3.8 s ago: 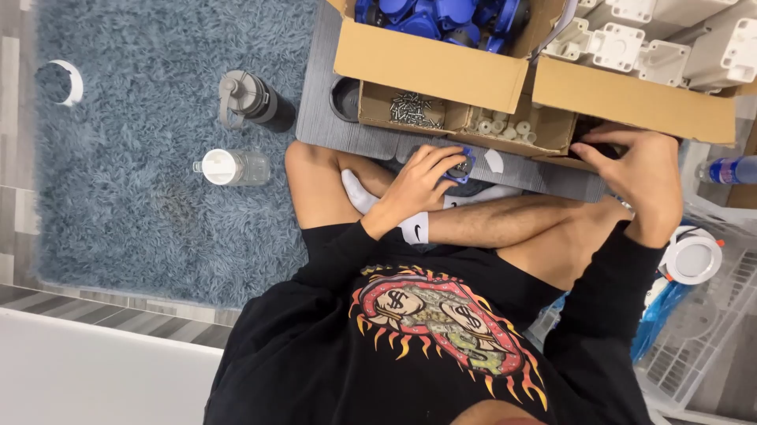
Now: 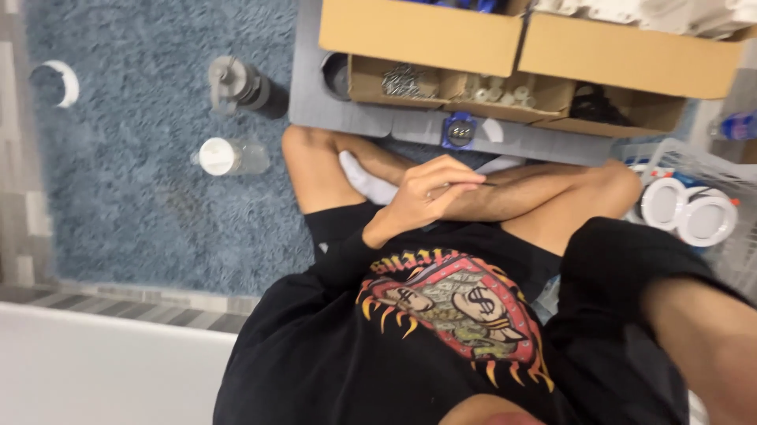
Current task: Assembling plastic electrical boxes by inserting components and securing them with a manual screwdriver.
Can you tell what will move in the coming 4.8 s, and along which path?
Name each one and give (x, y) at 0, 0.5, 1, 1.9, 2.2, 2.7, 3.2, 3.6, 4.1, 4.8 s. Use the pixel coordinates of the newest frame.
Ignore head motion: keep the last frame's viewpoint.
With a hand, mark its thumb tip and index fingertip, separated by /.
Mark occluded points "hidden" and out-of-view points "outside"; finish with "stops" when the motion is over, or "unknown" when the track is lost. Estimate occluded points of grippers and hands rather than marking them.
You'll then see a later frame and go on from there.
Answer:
blue socket cover: (460, 131) (460, 131) (460, 131) (460, 131) (460, 131) (460, 131) (462, 141) (462, 142) (461, 139) (455, 154)
black rubber gasket: (485, 183) (480, 184) (457, 177) (468, 177) (469, 148) (464, 150) (460, 151) (459, 152) (459, 149) (456, 158)
left hand: (472, 186)/(480, 181) (464, 184)/(472, 179) (455, 176)/(459, 167) (458, 181)/(462, 171) (442, 176)/(456, 166) (450, 171)/(459, 160) (444, 164)/(457, 156) (443, 164)/(454, 160) (444, 162)/(445, 160) (445, 171)/(441, 168)

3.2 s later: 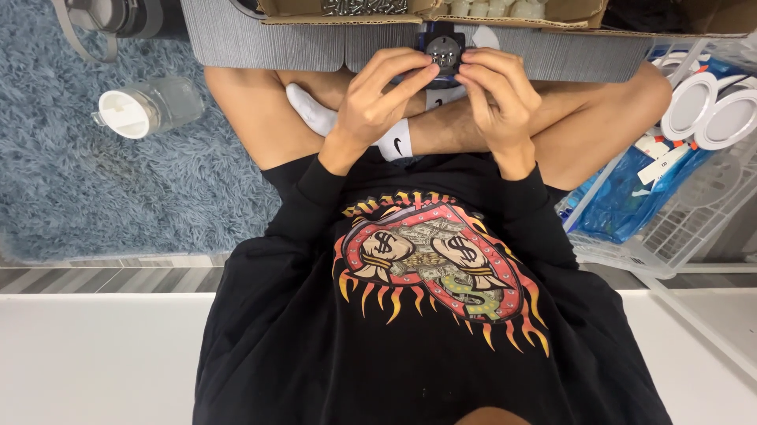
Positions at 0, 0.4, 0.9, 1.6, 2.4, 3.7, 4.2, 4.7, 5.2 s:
blue socket cover: (442, 54) (442, 55) (440, 49) (432, 78) (436, 82) (456, 137) (421, 101) (416, 122) (393, 149)
black rubber gasket: (442, 58) (442, 60) (442, 55) (438, 68) (438, 65) (452, 114) (406, 88) (408, 97) (407, 103)
left hand: (422, 80)/(439, 67) (421, 78)/(435, 72) (422, 76)/(424, 73) (423, 90)/(418, 86) (433, 87)/(422, 55) (437, 107)/(435, 98) (382, 85)/(389, 84) (388, 110)/(389, 96) (412, 139)/(380, 85)
right hand: (455, 76)/(462, 69) (456, 72)/(460, 71) (456, 70)/(459, 70) (455, 80)/(452, 79) (452, 83)/(451, 81) (468, 103)/(469, 99) unknown

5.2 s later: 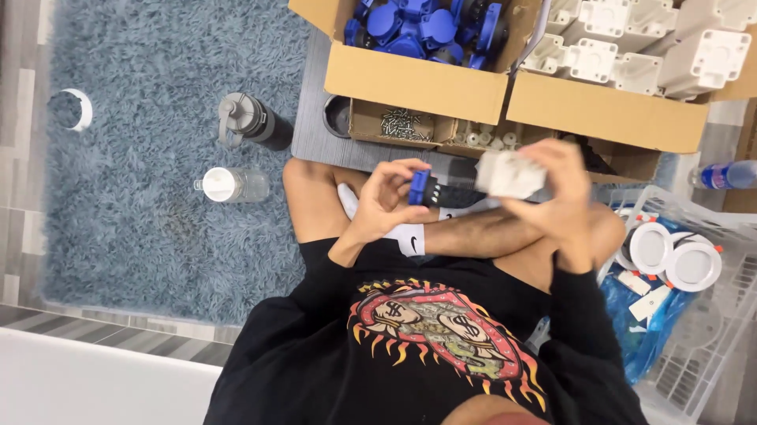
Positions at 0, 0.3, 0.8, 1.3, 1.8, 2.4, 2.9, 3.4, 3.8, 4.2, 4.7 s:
blue socket cover: (422, 188) (453, 215) (456, 216) (445, 213) (440, 210) (432, 213) (430, 210) (427, 206) (425, 206) (428, 209) (447, 222)
white plastic electrical box: (510, 175) (471, 202) (461, 208) (446, 198) (442, 193) (439, 198) (439, 197) (436, 193) (435, 192) (436, 194) (447, 205)
white cable gland: hidden hidden hidden hidden hidden hidden hidden (467, 192) (457, 205) (457, 207) (468, 210)
left hand: (429, 213)/(411, 175) (460, 235)/(458, 202) (462, 234)/(464, 202) (452, 218)/(452, 182) (449, 212)/(447, 180) (444, 213)/(446, 187) (439, 206)/(443, 185) (433, 198)/(439, 178) (432, 198)/(436, 178) (436, 206)/(441, 181) (459, 228)/(453, 192)
right hand: (495, 193)/(522, 153) (453, 223)/(477, 177) (448, 226)/(477, 189) (440, 234)/(462, 189) (507, 144)/(512, 145) (478, 125)/(497, 152) (491, 139)/(502, 138) (466, 201)/(466, 188) (458, 213)/(456, 202) (459, 213)/(456, 203) (470, 204)/(462, 213)

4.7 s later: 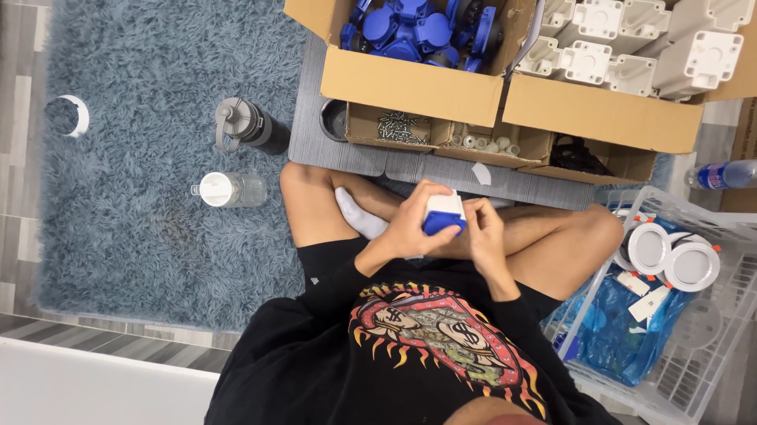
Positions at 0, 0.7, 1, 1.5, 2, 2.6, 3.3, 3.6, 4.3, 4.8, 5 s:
blue socket cover: (444, 223) (427, 193) (439, 176) (438, 159) (451, 172) stops
white plastic electrical box: (444, 205) (430, 178) (438, 167) (437, 167) (444, 176) stops
white cable gland: (465, 210) (450, 183) hidden hidden hidden hidden hidden hidden hidden hidden hidden
orange-handled screwdriver: hidden hidden hidden hidden hidden hidden (479, 232) (541, 232) (474, 140) (475, 144) (494, 164)
left hand: (456, 229)/(449, 192) (448, 215)/(430, 165) (448, 192)/(442, 153) (455, 180)/(437, 140) (455, 217)/(462, 200) (435, 192)/(442, 195) (468, 240)/(479, 225) (439, 221)/(436, 196) (441, 217)/(436, 200) (441, 221)/(439, 204) (443, 224)/(444, 208)
right hand: (467, 205)/(459, 213) (610, 273)/(596, 281) (566, 292)/(558, 294) (521, 324)/(527, 328) (499, 296)/(508, 303) (471, 245)/(474, 233) (472, 238)/(474, 221) (564, 242)/(599, 238) (479, 148)/(489, 137) (481, 153)/(490, 137) (502, 176)/(526, 163)

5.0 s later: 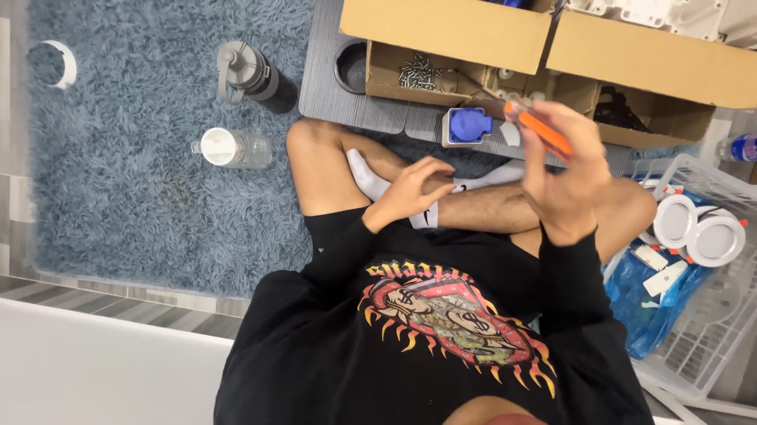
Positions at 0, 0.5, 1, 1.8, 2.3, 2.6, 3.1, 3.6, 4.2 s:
orange-handled screwdriver: (516, 112) (539, 169) (532, 182) (537, 188) (535, 188) (534, 185) (532, 187) (530, 177) (601, 125)
small metal screw: hidden (411, 134) (417, 157) (424, 160) (425, 161) (426, 157) (425, 154) (430, 152) (475, 161)
left hand: (452, 187)/(454, 171) (404, 143)/(414, 110) (415, 160)/(426, 146) (415, 163)/(422, 153) (420, 167)/(419, 156) (415, 162)/(414, 152) (413, 156)/(413, 151) (417, 156)/(412, 149) (461, 157)/(462, 138)
right hand: (524, 126)/(552, 110) (596, 184)/(631, 177) (586, 194)/(614, 188) (588, 201)/(616, 194) (583, 205)/(605, 195) (582, 202)/(602, 193) (577, 204)/(598, 197) (561, 185)/(598, 179) (649, 101)/(746, 71)

